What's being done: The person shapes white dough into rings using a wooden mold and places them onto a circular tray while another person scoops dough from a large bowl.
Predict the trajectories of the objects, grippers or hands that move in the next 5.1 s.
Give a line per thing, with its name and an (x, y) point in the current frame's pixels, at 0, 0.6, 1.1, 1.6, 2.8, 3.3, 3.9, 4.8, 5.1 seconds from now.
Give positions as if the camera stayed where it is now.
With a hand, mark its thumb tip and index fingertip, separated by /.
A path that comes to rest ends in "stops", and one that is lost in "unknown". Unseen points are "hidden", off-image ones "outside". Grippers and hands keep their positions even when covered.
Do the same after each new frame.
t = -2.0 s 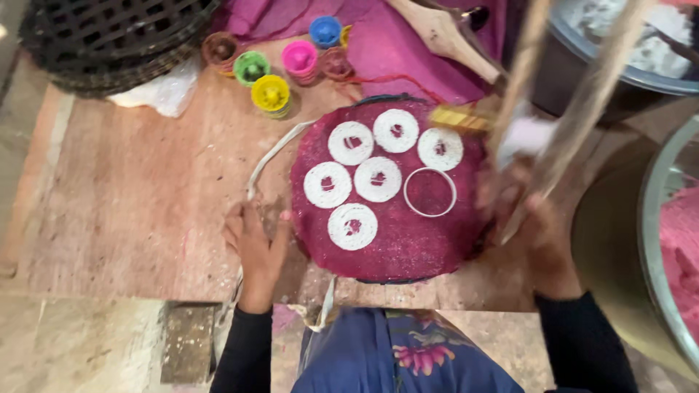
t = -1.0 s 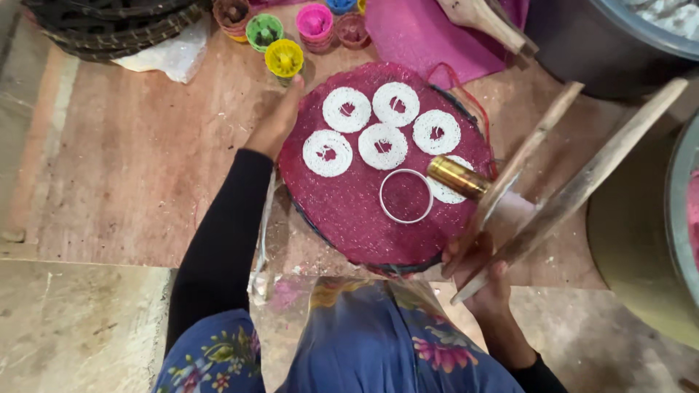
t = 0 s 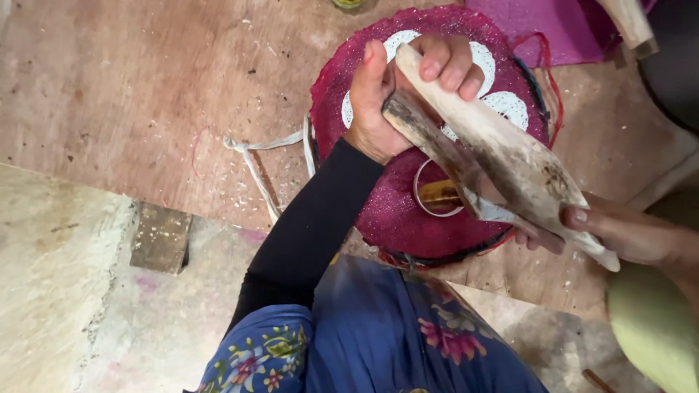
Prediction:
thin white ring mold: (442, 187) (442, 187) (442, 187) (442, 187) (462, 170) (420, 165) (416, 138) stops
wooden press half with brass barrel: (472, 186) (458, 186) (474, 193) (447, 176) (335, 152) (294, 182) (422, 215) (492, 216) (581, 244)
wooden press half with white plunger: (511, 162) (490, 168) (511, 181) (469, 154) (347, 103) (290, 137) (521, 262) outside outside
left hand: (365, 37)/(420, 82) (373, 40)/(400, 100) (394, 62)/(405, 107) (364, 36)/(373, 82) (402, 143)/(374, 97) (341, 160)/(311, 125) (477, 200)/(479, 177) (540, 245)/(566, 195) (622, 149)/(658, 130)
right hand: (571, 210)/(526, 221) (539, 222)/(524, 216) (546, 222)/(555, 237) (500, 209)/(526, 218) (457, 208)/(479, 146) (418, 199)/(439, 123) outside/(669, 103) outside outside

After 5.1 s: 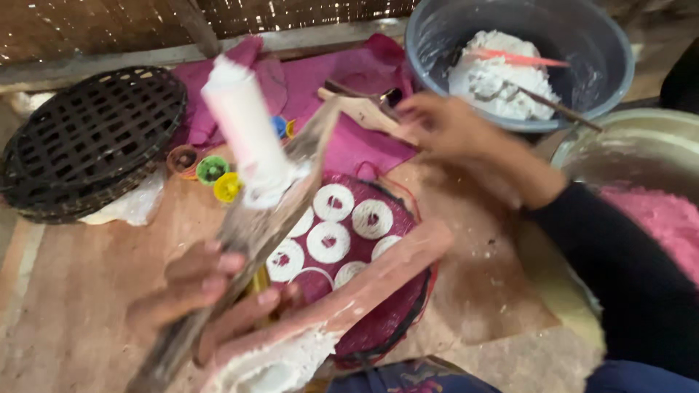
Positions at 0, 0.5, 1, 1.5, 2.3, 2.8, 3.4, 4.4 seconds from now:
wooden press half with brass barrel: (278, 360) (370, 280) (370, 260) (346, 171) (278, 242) (238, 232) (233, 222) (61, 335)
wooden press half with white plunger: (271, 207) (324, 185) (321, 178) (288, 137) (194, 207) (172, 207) (178, 204) (215, 250)
metal knife with dark handle: (555, 107) (561, 84) (545, 94) (536, 71) (337, 236) (342, 273) (325, 320) (507, 80)
lump of white dough: hidden hidden hidden (440, 27) (307, 219) (253, 213) (247, 204) (48, 339)
left hand: (303, 287)/(269, 287) (368, 233)/(361, 224) (360, 221)/(342, 206) (358, 148)/(361, 148) (271, 215)/(235, 211) (238, 218)/(201, 213) (240, 189)/(250, 193) (228, 225)/(245, 201)
right hand: (419, 123)/(417, 110) (555, 91)/(558, 87) (538, 93)/(555, 99) (573, 99)/(550, 107) (379, 251)/(365, 220) (409, 295)/(400, 272) (360, 307)/(356, 291) (509, 93)/(525, 85)

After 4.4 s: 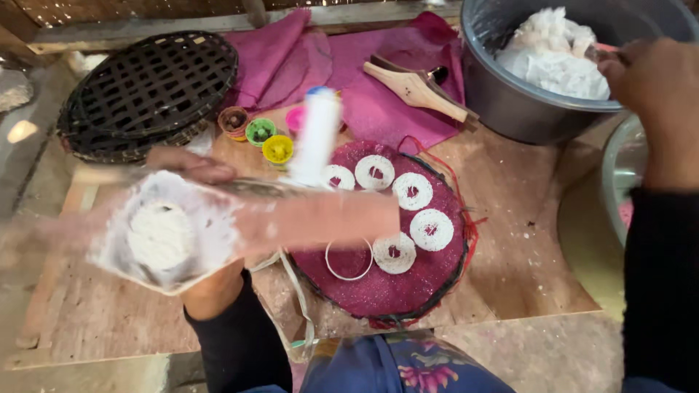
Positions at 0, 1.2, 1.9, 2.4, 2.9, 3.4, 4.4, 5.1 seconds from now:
wooden press half with brass barrel: (169, 233) (396, 269) (390, 246) (381, 265) (372, 269) (378, 260) (398, 232) (322, 256)
wooden press half with white plunger: (304, 180) (486, 227) (457, 193) (396, 232) (386, 245) (397, 239) (416, 206) (345, 218)
metal knife with dark handle: (598, 55) (626, 97) stops
left hand: (320, 157)/(336, 137) (418, 297)/(401, 265) (317, 229)/(342, 196) (248, 195)/(287, 207) (254, 198)/(282, 222) (274, 201)/(296, 223) (257, 191)/(313, 169) (364, 248)/(341, 217)
right hand: (599, 68)/(618, 61) (470, 302)/(488, 217) (523, 264)/(481, 270) (483, 247)/(478, 270) (460, 253)/(477, 279) (462, 247)/(498, 263) (464, 234)/(484, 247) (376, 289)/(371, 284)

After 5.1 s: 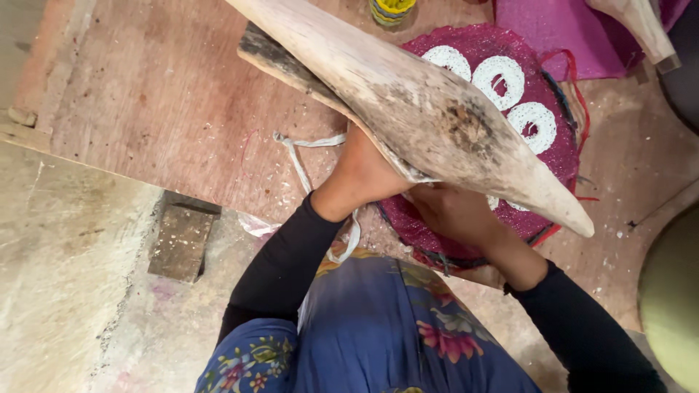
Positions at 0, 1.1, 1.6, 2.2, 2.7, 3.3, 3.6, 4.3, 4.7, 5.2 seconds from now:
thin white ring mold: hidden (429, 181) (457, 240) (467, 232) (465, 225) (462, 217) stops
wooden press half with brass barrel: (382, 153) (383, 149) (387, 140) (400, 147) (466, 192) (558, 216) (504, 192) (670, 246) (631, 219) (608, 147)
wooden press half with white plunger: (431, 115) (409, 108) (410, 100) (422, 103) (522, 257) outside outside outside outside outside
left hand: (439, 162)/(427, 110) (433, 162)/(415, 105) (441, 154)/(423, 100) (451, 160)/(430, 103) (517, 178)/(533, 151) (497, 255)/(511, 217) (508, 235)/(533, 192) outside (678, 147)/outside (638, 78)/(643, 26)
right hand: (416, 202)/(412, 195) (433, 211)/(453, 146) (431, 269)/(474, 214) (444, 255)/(498, 215) outside outside outside outside outside outside

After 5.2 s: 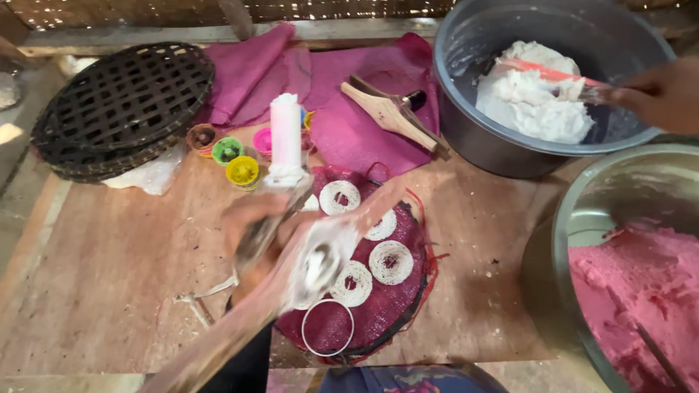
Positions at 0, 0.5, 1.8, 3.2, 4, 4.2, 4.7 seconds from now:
round tray with magenta mesh: (333, 262) (333, 262) (333, 262) (333, 262) (333, 262) (344, 263) (356, 256)
wooden press half with brass barrel: (320, 262) (312, 220) (176, 192) (321, 322) (436, 187) (444, 174) (476, 230)
wooden press half with white plunger: (284, 186) (273, 170) (179, 117) (395, 277) (488, 179) (485, 171) (529, 245)
metal knife with dark handle: (595, 96) (418, 242) (480, 172) (475, 155) (475, 155) hidden hidden
left hand: (319, 221)/(289, 204) (331, 203)/(298, 188) (311, 199)/(288, 181) (342, 360)/(336, 317) (275, 316)/(256, 297) (288, 325)/(264, 303) (271, 244)/(271, 239)
right hand: (600, 103)/(602, 102) (482, 255)/(452, 221) (521, 191)/(520, 197) (382, 372)/(405, 272) (463, 252)/(442, 224) (465, 217)/(443, 204) (483, 296)/(461, 264)

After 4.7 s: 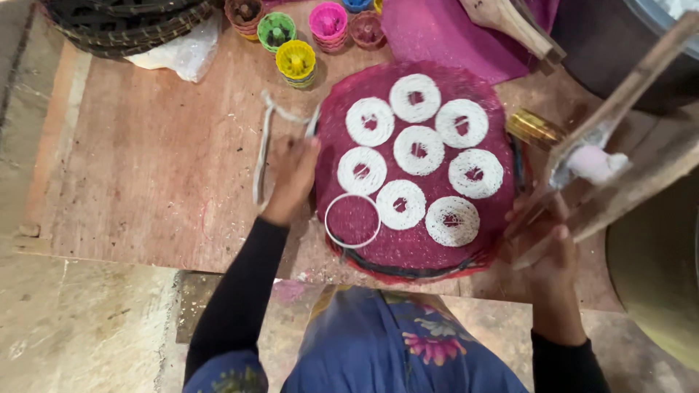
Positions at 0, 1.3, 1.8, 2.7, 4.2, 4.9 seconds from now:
wooden press half with brass barrel: (570, 156) (369, 212) (354, 217) (334, 207) (316, 190) (293, 169)
wooden press half with white plunger: (639, 180) (392, 173) (372, 189) (349, 184) (340, 151) (304, 123)
left hand: (318, 147)/(315, 141) (191, 153)/(245, 135) (213, 132)/(251, 153) (211, 121)/(243, 151) (355, 190)/(328, 147) (328, 167)/(313, 144)
right hand: (561, 230)/(534, 193) (483, 210)/(490, 220) (447, 227)/(456, 214) (404, 228)/(424, 217) (350, 213)/(342, 184) (332, 215)/(336, 206)

